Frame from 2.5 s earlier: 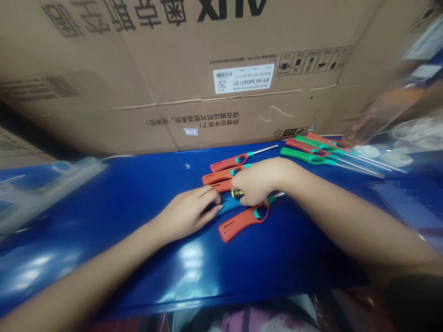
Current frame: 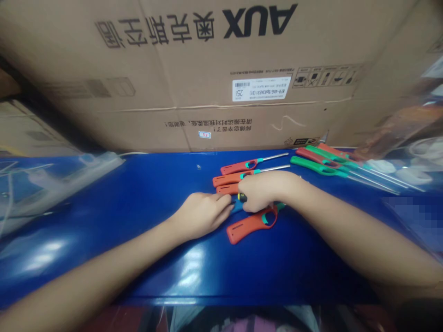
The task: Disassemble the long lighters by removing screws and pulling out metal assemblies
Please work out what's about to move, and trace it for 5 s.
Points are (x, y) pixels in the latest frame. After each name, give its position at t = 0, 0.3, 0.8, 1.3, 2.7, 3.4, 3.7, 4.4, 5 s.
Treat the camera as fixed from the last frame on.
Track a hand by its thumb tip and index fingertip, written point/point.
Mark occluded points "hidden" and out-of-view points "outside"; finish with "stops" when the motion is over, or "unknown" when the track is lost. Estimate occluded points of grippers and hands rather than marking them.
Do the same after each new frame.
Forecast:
black and yellow screwdriver: (243, 197) (243, 197) (242, 197) (243, 196) (228, 160) (226, 167) (226, 167) (222, 167) (220, 167)
left hand: (230, 207)/(222, 210) (226, 209)/(221, 212) (231, 205)/(221, 209) (219, 185)/(211, 194) (220, 203)/(228, 191) stops
right hand: (253, 209)/(257, 210) (254, 208)/(258, 210) (253, 208)/(258, 209) (252, 207)/(257, 209) (208, 162)/(222, 161) (207, 168)/(222, 169) (205, 169)/(222, 170) (203, 167)/(202, 165) (219, 166)/(210, 159)

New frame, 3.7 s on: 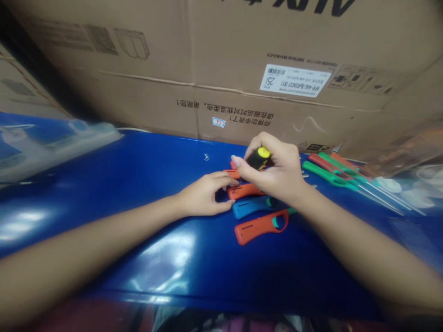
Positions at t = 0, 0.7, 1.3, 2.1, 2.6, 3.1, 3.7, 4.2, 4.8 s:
black and yellow screwdriver: (257, 161) (249, 160) (244, 160) stops
right hand: (233, 160)/(250, 164) (227, 158)/(223, 154) (245, 159)/(234, 149) (247, 161)/(240, 154) (246, 160)/(239, 154) (245, 157)/(239, 149) (243, 162)/(238, 151) (244, 161)/(234, 144) (242, 165)/(237, 155)

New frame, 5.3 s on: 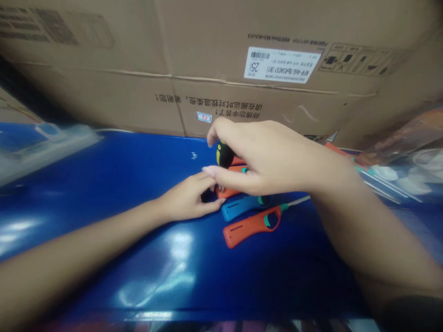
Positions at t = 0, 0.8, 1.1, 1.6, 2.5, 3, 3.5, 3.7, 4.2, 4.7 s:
black and yellow screwdriver: (224, 158) (227, 157) (228, 157) (230, 147) (231, 182) stops
left hand: (222, 201)/(224, 191) (222, 201)/(224, 193) (221, 202)/(224, 192) (221, 201)/(223, 194) (224, 190)/(221, 190) (225, 190)/(215, 192) (223, 189)/(213, 194) (209, 158)/(199, 167) (194, 147)/(191, 155) (197, 141)/(192, 153)
right hand: (222, 162)/(217, 148) (223, 161)/(217, 148) (223, 163)/(216, 147) (222, 155)/(214, 147) (234, 201)/(236, 192) (235, 209)/(237, 192) (234, 208)/(234, 192) (235, 202)/(238, 190) (233, 201)/(237, 190) (232, 199)/(241, 190)

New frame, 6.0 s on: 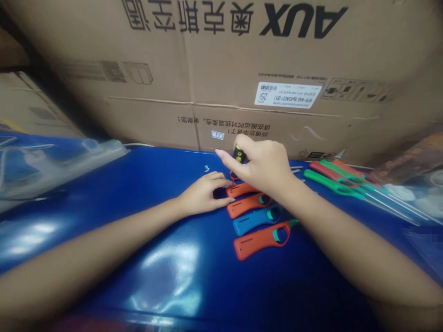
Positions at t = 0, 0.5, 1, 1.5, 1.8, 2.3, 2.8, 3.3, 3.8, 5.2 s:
right hand: (221, 153)/(235, 150) (221, 164)/(228, 161) (235, 160)/(230, 151) (240, 161)/(230, 151) (237, 157)/(232, 145) (235, 162)/(231, 153) (239, 161)/(233, 151) (235, 160)/(232, 152) (238, 161)/(232, 151) (239, 161)/(231, 147)

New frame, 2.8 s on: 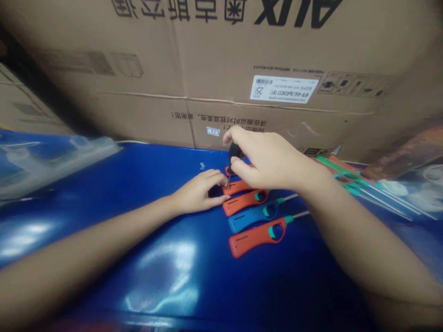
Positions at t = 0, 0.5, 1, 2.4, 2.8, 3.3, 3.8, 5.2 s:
black and yellow screwdriver: (233, 157) (231, 156) (232, 156) (235, 158) (233, 158) (233, 158) (240, 170) (242, 180)
left hand: (229, 198)/(228, 190) (229, 197)/(229, 189) (229, 198)/(229, 189) (229, 197)/(228, 190) (229, 197)/(228, 190) (229, 197)/(228, 190) (229, 195)/(228, 191) (204, 147)/(197, 156)
right hand: (233, 158)/(227, 147) (229, 157)/(226, 148) (231, 157)/(226, 147) (232, 158)/(225, 142) (234, 160)/(225, 145) (231, 161)/(227, 152) (239, 176)/(241, 179) (247, 195)/(242, 189)

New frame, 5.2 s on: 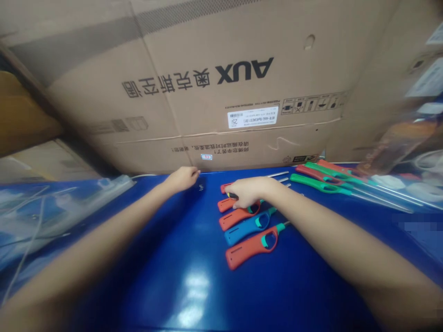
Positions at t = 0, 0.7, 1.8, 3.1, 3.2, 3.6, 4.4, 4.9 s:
black and yellow screwdriver: (233, 196) (233, 193) (222, 162) stops
left hand: (200, 172)/(196, 180) (199, 174)/(197, 183) (227, 195)/(228, 189) (227, 195)/(230, 189) (227, 195)/(230, 190) (228, 195)/(230, 189) (227, 195)/(227, 192) (229, 195)/(226, 193)
right hand: (238, 208)/(235, 204) (234, 207)/(237, 201) (213, 163)/(216, 156) (214, 163)/(216, 159) (212, 163)/(216, 160) (216, 163)/(217, 161) (218, 160)/(219, 159) (216, 163)/(215, 158)

